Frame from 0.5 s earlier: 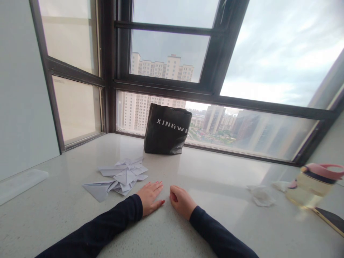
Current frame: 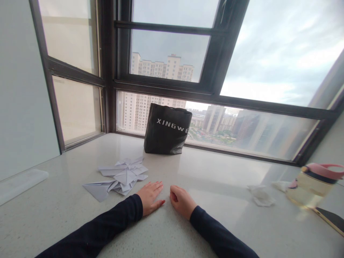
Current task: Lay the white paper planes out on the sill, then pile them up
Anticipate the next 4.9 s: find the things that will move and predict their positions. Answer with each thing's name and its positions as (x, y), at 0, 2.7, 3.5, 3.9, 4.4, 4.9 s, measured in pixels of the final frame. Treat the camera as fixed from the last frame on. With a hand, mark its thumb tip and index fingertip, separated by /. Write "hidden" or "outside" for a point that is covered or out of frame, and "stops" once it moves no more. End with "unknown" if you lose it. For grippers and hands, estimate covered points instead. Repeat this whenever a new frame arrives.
narrow white paper plane: (134, 161) (134, 161) (147, 161) (148, 162) (177, 170) (190, 175)
white paper square with crossed folds: (126, 177) hidden (159, 193) stops
triangular white paper plane: (99, 190) hidden (126, 190) stops
small white paper plane: (110, 171) hidden hidden hidden (135, 174) (135, 174)
right hand: (175, 198)/(175, 200) (175, 199)/(175, 200) (180, 196)/(179, 195) (179, 196)/(178, 195) (180, 174)/(185, 164) (194, 172)/(198, 172)

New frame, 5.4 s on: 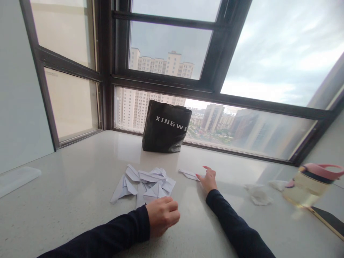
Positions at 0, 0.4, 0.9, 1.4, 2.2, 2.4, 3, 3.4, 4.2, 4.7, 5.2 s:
white paper square with crossed folds: (156, 192) (156, 192) (156, 192) (156, 192) (156, 192) (156, 192) (156, 192) (156, 192) (151, 189) (146, 186) (148, 190)
left hand: (172, 221)/(172, 225) (172, 222)/(171, 226) (171, 222)/(172, 225) (172, 222)/(172, 225) (172, 223)/(172, 226) (172, 223)/(172, 226) (171, 221)/(171, 225) (167, 217)/(170, 219) (160, 209)/(165, 210) (154, 202)/(160, 202) (166, 214)/(170, 218)
right hand: (198, 174)/(201, 168) (199, 174)/(195, 170) (194, 175)/(190, 171) stops

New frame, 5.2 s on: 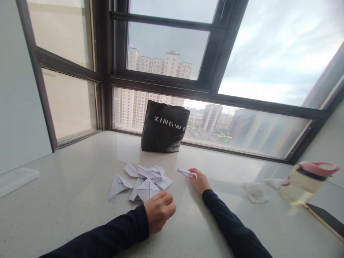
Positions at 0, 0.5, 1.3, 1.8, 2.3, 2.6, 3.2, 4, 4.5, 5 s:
left hand: (165, 213)/(169, 217) (166, 219)/(169, 222) (166, 220)/(169, 222) (166, 218)/(169, 222) (172, 217)/(173, 220) (173, 214)/(174, 218) (168, 210)/(172, 206) (168, 208)/(173, 203) unknown
right hand: (195, 177)/(188, 172) (195, 177)/(188, 173) (196, 178)/(189, 174) (195, 178)/(189, 174) (195, 178)/(188, 174) (193, 177)/(188, 174) (196, 178)/(189, 173) (189, 174)/(184, 170) (165, 187)/(161, 176) (165, 185)/(162, 176)

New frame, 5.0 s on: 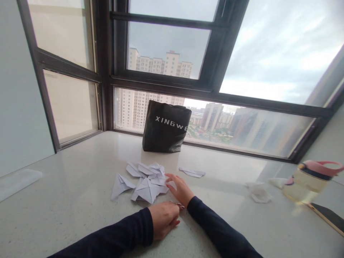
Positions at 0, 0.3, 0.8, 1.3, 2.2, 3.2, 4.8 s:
small folded white paper square: (160, 181) (160, 181) (159, 183) (158, 177) (158, 177) (159, 177) (166, 172)
right hand: (168, 186)/(165, 177) (165, 183)/(167, 179) (161, 189)/(164, 179) (166, 182)/(163, 179) (169, 180)/(164, 179) (170, 180)/(165, 177) (176, 173)/(174, 170)

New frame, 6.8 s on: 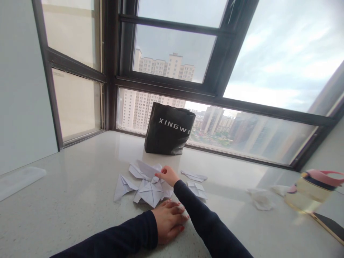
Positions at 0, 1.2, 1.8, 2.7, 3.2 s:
long white paper plane: (149, 171) (194, 176) (191, 175) (194, 176) hidden
white paper square with crossed folds: (152, 193) (152, 193) (152, 193) (150, 194) (174, 180)
right hand: (156, 175)/(161, 175) (204, 178)/(203, 174) (195, 178)/(194, 173) (148, 207)/(151, 189) (180, 178)/(178, 177)

